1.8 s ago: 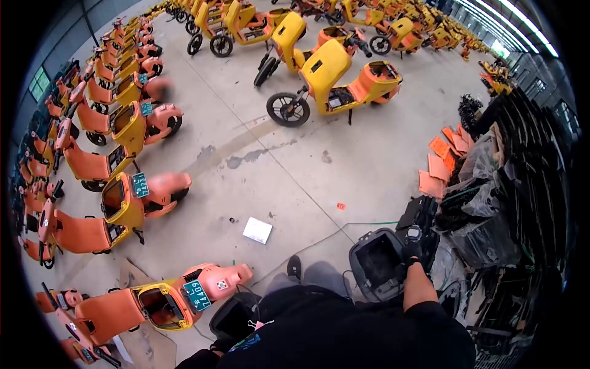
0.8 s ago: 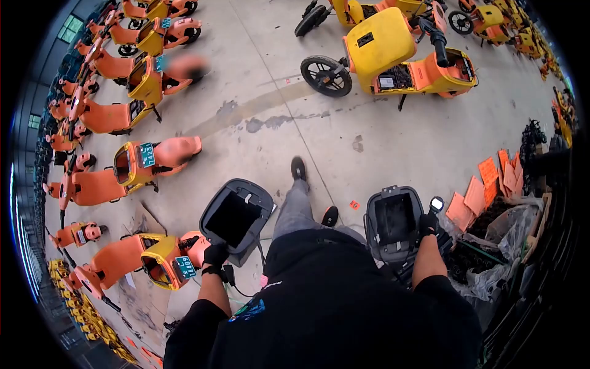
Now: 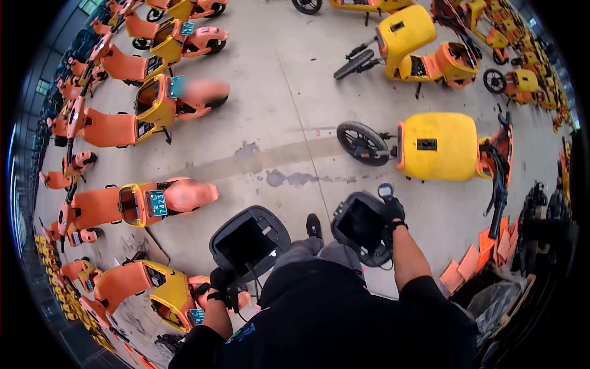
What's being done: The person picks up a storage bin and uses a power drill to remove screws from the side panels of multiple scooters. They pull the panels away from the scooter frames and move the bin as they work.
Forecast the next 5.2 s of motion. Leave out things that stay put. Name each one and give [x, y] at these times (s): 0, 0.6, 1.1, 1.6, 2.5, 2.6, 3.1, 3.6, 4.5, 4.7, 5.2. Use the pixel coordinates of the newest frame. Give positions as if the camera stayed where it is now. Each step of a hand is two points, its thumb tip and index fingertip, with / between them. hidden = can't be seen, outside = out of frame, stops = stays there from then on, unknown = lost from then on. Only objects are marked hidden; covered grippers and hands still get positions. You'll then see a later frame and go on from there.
dark gray plastic storage bin: [361, 226] [299, 96] [264, 76] stops
black plastic storage bin: [249, 243] [245, 232] [239, 171] [244, 129] [279, 132] [289, 139] [338, 183] [328, 211] [325, 206] stops
gray cordless power drill: [386, 195] [325, 66] [293, 71] [292, 76] [353, 218] [358, 236] [379, 258] [394, 241] [405, 207] [410, 210] [409, 220]
left hand: [230, 273]/[229, 270] [233, 252]/[229, 248] [220, 179]/[220, 186] [222, 129]/[223, 132] [262, 116]/[258, 123] [276, 122]/[271, 128] [340, 174]/[332, 174] [324, 205]/[320, 207] [326, 209]/[325, 206] [331, 210]/[330, 209] [324, 215]/[323, 211]
right hand: [384, 203]/[387, 199] [318, 75]/[321, 76] [283, 73]/[284, 76] [287, 75]/[284, 78] [345, 218]/[343, 221] [349, 235]/[347, 237] [367, 256]/[367, 257] [384, 241]/[385, 243] [399, 204]/[399, 202] [403, 205]/[404, 204] [405, 213]/[405, 212]

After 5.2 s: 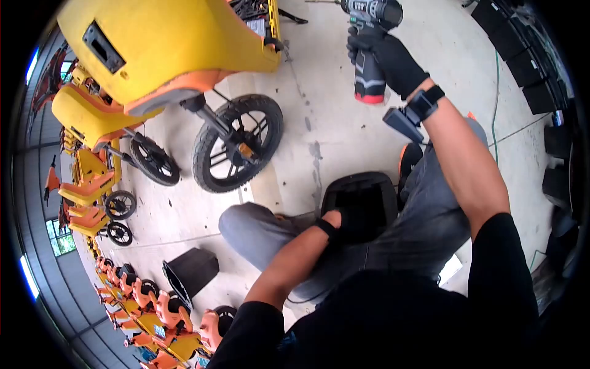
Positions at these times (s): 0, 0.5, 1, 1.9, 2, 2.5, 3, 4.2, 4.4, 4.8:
gray cordless power drill: [372, 23] [375, 27] [352, 7] [375, 64] [373, 67] [378, 81] [368, 73] [366, 63] stops
left hand: [374, 230]/[367, 226] [382, 218]/[374, 208] [286, 109]/[291, 101] [282, 78]/[289, 70] [287, 76]/[294, 69] [293, 51]/[303, 49] [290, 49]/[300, 48] [279, 81]/[282, 79] [262, 76]/[261, 72] [266, 76]/[265, 69]
right hand: [354, 36]/[352, 38] [359, 22]/[353, 18] [351, 28]/[353, 26] [364, 74]/[354, 67] [363, 80]/[354, 72] [366, 92]/[359, 85] [359, 86]/[354, 80] [364, 71]/[362, 61] stops

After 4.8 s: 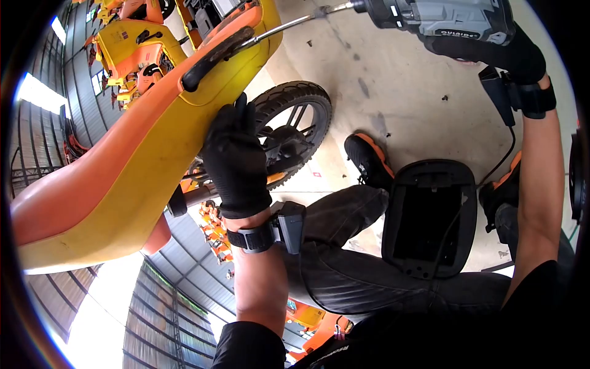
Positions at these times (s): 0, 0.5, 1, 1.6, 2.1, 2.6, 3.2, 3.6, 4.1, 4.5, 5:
gray cordless power drill: [442, 18] [444, 15] [439, 10] [461, 20] [468, 85] [454, 100] [451, 87] [317, 95] [127, 195] [128, 222] [119, 189]
left hand: [239, 113]/[236, 97] [238, 117]/[236, 101] [234, 89]/[259, 71] [230, 82]/[250, 59] [214, 92]/[227, 67] [219, 90]/[220, 77] [223, 91]/[226, 76] [238, 71]/[248, 47] [243, 51]/[245, 47] [247, 46]/[240, 42] [245, 48]/[240, 41]
right hand: [437, 50]/[434, 11] [432, 47]/outside [418, 29]/outside [446, 57]/[428, 32] [433, 130]/[418, 82] [418, 151]/[409, 90] [418, 143]/[402, 79] [371, 173]/[299, 55] [179, 265]/[112, 211] [131, 292]/[98, 276] [134, 274]/[85, 235]

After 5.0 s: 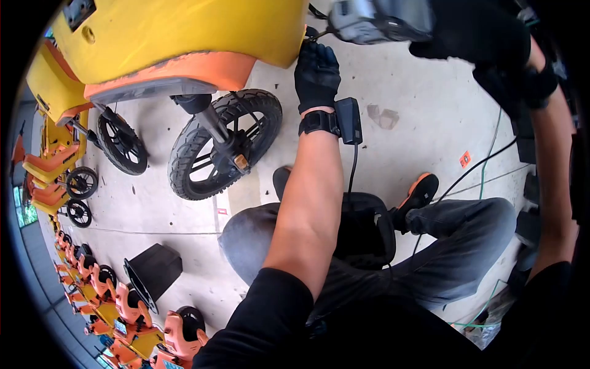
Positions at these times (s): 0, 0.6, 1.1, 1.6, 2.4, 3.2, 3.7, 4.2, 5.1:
black plastic storage bin: [364, 230] [364, 230] [364, 230] [364, 230] [364, 230] [358, 241] [353, 225] [347, 231] [255, 273]
gray cordless power drill: [380, 20] [357, 15] [422, 26] [475, 103] [422, 102] [373, 142] [370, 168] [363, 146] [188, 238]
left hand: [304, 46]/[305, 41] [304, 44]/[305, 39] [306, 44]/[304, 35] [337, 66]/[344, 72] [119, 289]/[119, 287] [372, 271]/[368, 256] [391, 258]/[383, 250] [390, 241]/[382, 238] [271, 304]/[273, 297]
right hand: [424, 46]/[425, 27] [421, 45]/[411, 22] [450, 58]/[430, 22] [466, 127]/[461, 112] [422, 133]/[415, 122] [400, 153]/[399, 141] [389, 161]/[385, 154] [378, 157]/[372, 150] [196, 267]/[202, 248]

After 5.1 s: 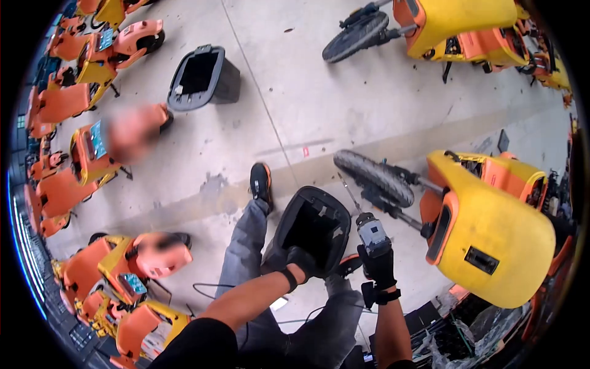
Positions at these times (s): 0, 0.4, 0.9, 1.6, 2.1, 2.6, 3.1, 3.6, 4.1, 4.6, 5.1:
black plastic storage bin: [311, 231] [286, 157] [293, 104] [318, 109] [315, 92] [312, 107] stops
gray cordless power drill: [372, 237] [382, 185] [404, 158] [432, 148] [450, 111] [462, 111] [454, 109] [454, 107] [440, 109] [436, 112] [439, 120]
left hand: [323, 265]/[315, 257] [279, 187]/[281, 184] [279, 122]/[278, 120] [306, 110]/[307, 113] [306, 91]/[310, 95] [295, 111]/[297, 116] [301, 103]/[305, 111] [409, 72]/[410, 78] [424, 52]/[426, 59] [420, 58]/[425, 63] [431, 71]/[434, 76]
right hand: [359, 245]/[367, 242] [353, 193]/[361, 184] [377, 156]/[382, 152] [412, 139]/[415, 140] [430, 105]/[431, 106] [455, 102]/[453, 101] [447, 101]/[446, 100] [444, 101]/[444, 100] [426, 107]/[431, 102] [425, 111]/[427, 106] [431, 118]/[432, 114]

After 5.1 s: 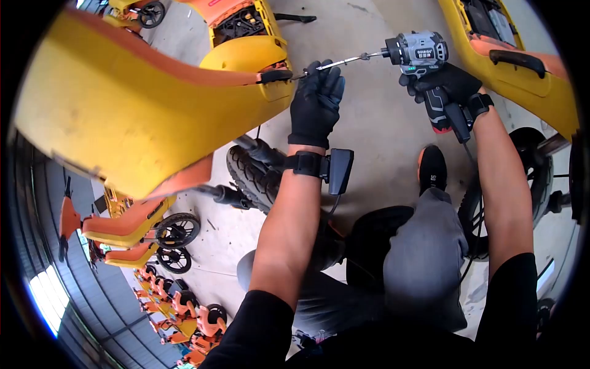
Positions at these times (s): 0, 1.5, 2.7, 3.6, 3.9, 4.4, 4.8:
left hand: [310, 73]/[317, 62] [311, 70]/[318, 57] [308, 88]/[310, 73] [307, 124]/[309, 114] [302, 127]/[303, 117] [313, 125]/[312, 111] [315, 121]/[308, 103]

